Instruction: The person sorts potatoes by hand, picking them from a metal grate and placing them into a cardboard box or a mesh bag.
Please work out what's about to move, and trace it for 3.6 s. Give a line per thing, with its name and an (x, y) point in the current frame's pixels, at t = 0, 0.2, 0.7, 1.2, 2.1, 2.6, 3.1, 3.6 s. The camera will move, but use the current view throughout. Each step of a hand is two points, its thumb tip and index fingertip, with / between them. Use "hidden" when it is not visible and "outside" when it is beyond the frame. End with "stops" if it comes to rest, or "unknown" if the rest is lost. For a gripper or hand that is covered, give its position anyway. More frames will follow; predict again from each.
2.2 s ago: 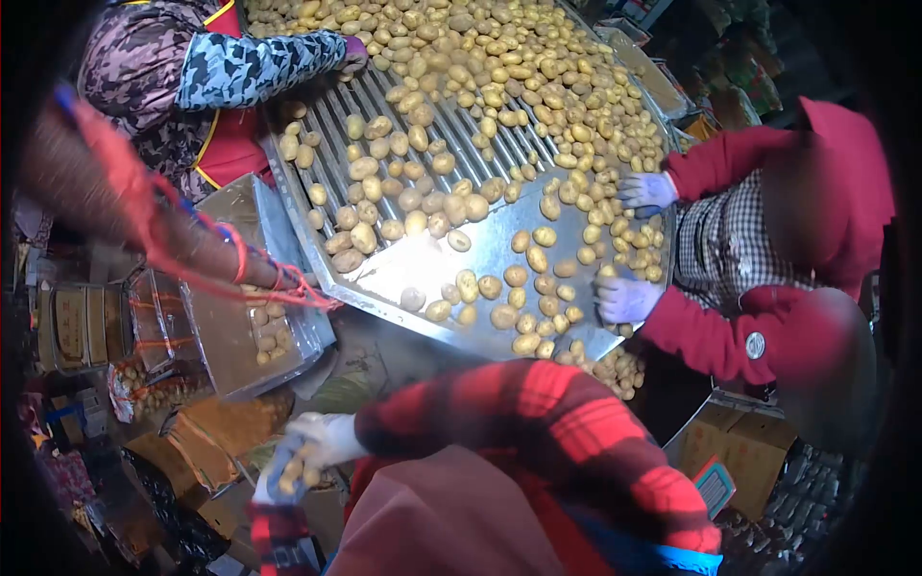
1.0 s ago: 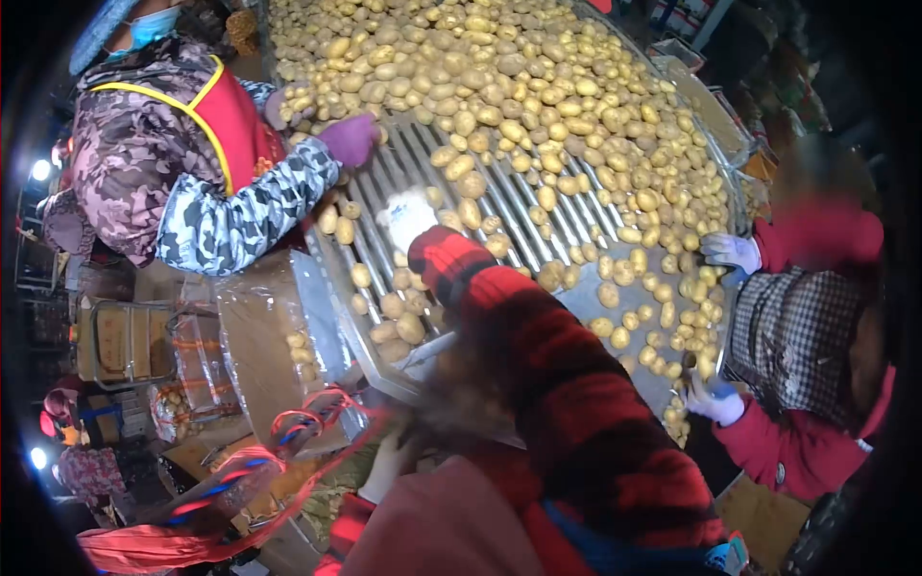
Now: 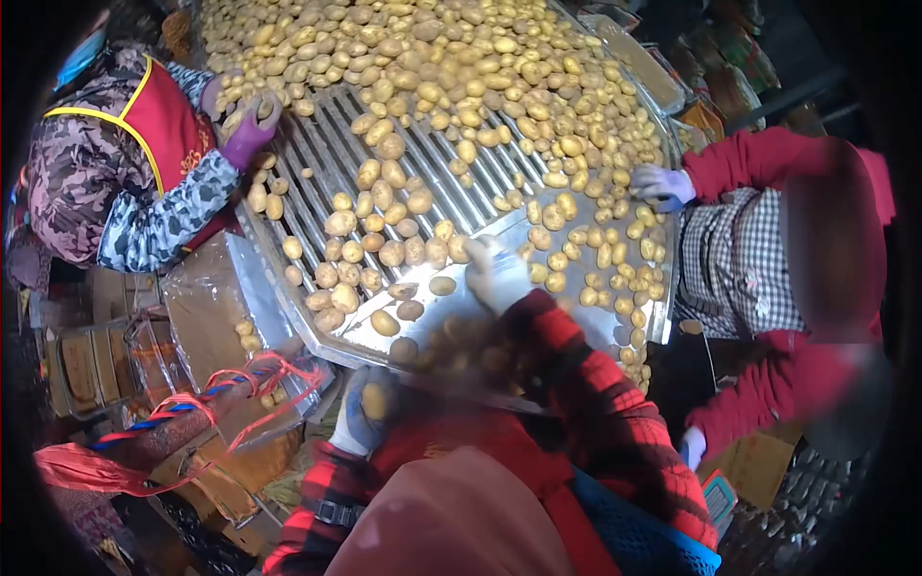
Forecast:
yellow oval potato: (375, 400) (395, 389) (370, 395) (371, 408) (373, 434) (236, 430) hidden hidden
handful of large potatoes: hidden hidden (377, 157) (397, 226) (469, 444) hidden hidden hidden
left hand: (395, 397)/(392, 383) (388, 368)/(409, 368) (352, 364)/(378, 366) (410, 273)/(395, 247) (383, 408)/(409, 396) (217, 424)/(225, 410) (202, 480)/(206, 472) (296, 435)/(298, 420)
right hand: (476, 267)/(477, 235) (458, 234)/(461, 205) (382, 165)/(377, 142) (459, 320)/(449, 304) (485, 443)/(447, 415) (236, 403)/(232, 397) (406, 435)/(405, 406) (476, 421)/(480, 386)

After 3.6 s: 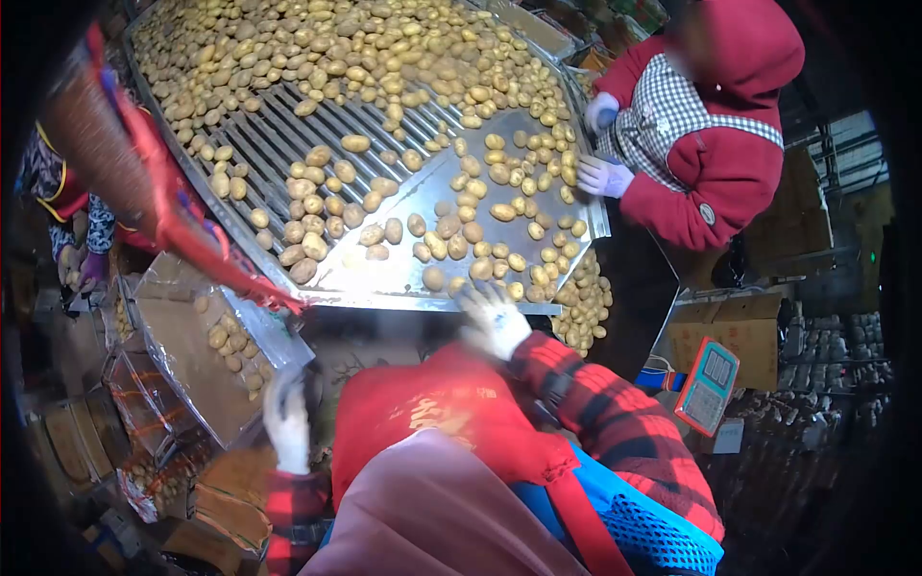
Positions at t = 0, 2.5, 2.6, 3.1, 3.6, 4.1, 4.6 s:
handful of small yellow potatoes: hidden (360, 233) (369, 239) (359, 230) (382, 239) (384, 271) (390, 292)
left hand: (291, 388)/(290, 371) (387, 225)/(391, 204) (380, 225)/(390, 213) (354, 213)/(370, 195) (379, 220)/(391, 217) (373, 252)/(392, 246) (375, 277)/(386, 282)
right hand: (460, 329)/(453, 293) (396, 185)/(386, 178) (424, 151)/(419, 141) (394, 142)/(395, 133) (423, 146)/(424, 120) (387, 144)/(383, 135) (474, 182)/(459, 180)

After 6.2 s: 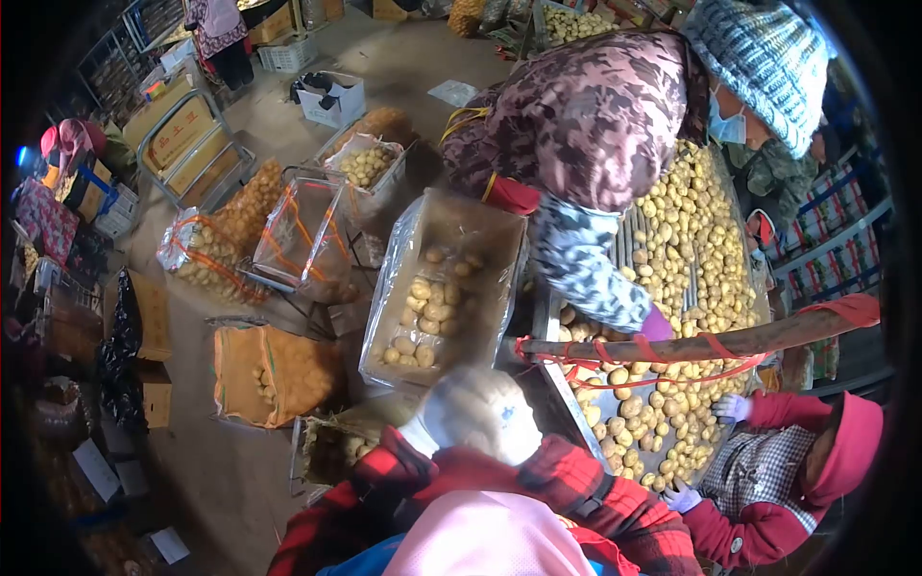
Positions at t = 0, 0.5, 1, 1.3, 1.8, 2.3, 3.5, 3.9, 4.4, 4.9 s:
pair of round tan potatoes: hidden hidden hidden hidden hidden hidden (574, 426) (551, 438) (513, 431) hidden
left hand: (472, 390)/(480, 382) (361, 187)/(377, 183) (499, 365)/(510, 360) (517, 414)/(519, 411) (593, 419)/(588, 414) (586, 419)/(586, 417) (590, 430)/(594, 408) (559, 424)/(564, 415) (509, 407)/(526, 395) (433, 344)/(427, 323)
right hand: (466, 428)/(460, 391) (567, 508)/(573, 488) (574, 440)/(591, 421) (642, 433)/(654, 420) (613, 449)/(624, 430) (644, 395)/(655, 379) (625, 403)/(627, 389) (614, 353)/(617, 333) (611, 373)/(610, 359) (617, 435)/(623, 421)

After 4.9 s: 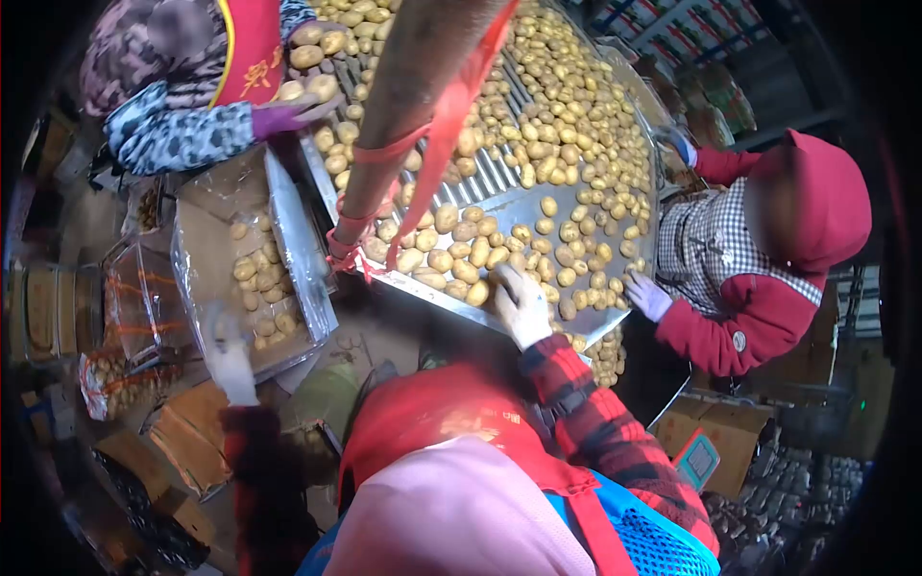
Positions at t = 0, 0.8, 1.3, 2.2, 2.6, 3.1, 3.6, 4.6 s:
left hand: (234, 323)/(221, 306) (326, 356)/(314, 333) (357, 339)/(360, 319) (466, 287)/(470, 274) (465, 286)/(469, 269) (389, 357)/(401, 344) (329, 484)/(320, 480) (451, 264)/(449, 248)
right hand: (499, 286)/(496, 265) (319, 353)/(299, 323) (501, 308)/(512, 277) (460, 224)/(457, 221) (446, 181)/(442, 166) (461, 325)/(452, 306) (425, 269)/(422, 244) (343, 153)/(338, 153)

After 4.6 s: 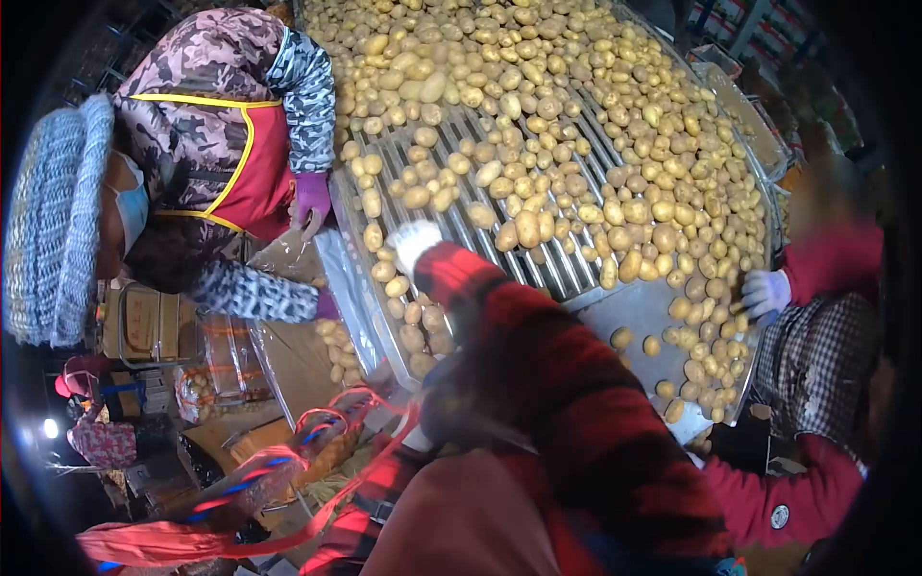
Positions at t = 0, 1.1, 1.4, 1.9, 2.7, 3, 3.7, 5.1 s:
large golden potato: hidden hidden hidden (643, 334) (643, 334) (643, 317) (494, 403) (469, 440)
left hand: (489, 396)/(494, 374) (277, 489)/(281, 480) (362, 491)/(361, 483) (476, 445)/(484, 422) (519, 447)/(535, 435) (531, 405)/(539, 383) (477, 369)/(512, 370) (474, 403)/(500, 391)
right hand: (396, 251)/(394, 248) (436, 484)/(433, 462) (504, 475)/(506, 451) (570, 448)/(580, 416) (581, 372)/(586, 350) (622, 328)/(624, 314) (645, 249)/(657, 224) (484, 436)/(476, 398)

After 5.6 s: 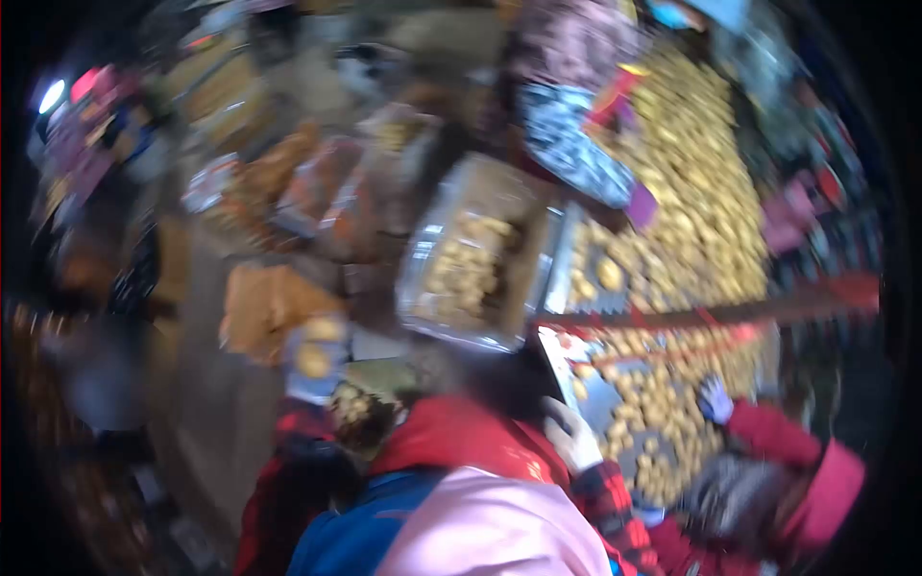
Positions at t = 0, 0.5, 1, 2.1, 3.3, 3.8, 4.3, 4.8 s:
left hand: (326, 345)/(329, 326) (371, 292)/(387, 291) (597, 386)/(595, 391) (575, 407)/(584, 408) (632, 403)/(629, 405) (635, 375)/(645, 380) (626, 376)/(637, 382) (637, 380)/(648, 387)
right hand: (546, 423)/(547, 401) (559, 393)/(582, 372) (593, 404)/(617, 387) (610, 452)/(624, 435) (642, 388)/(644, 381) (636, 394)/(639, 385) (642, 400)/(649, 394) (670, 390)/(676, 382)

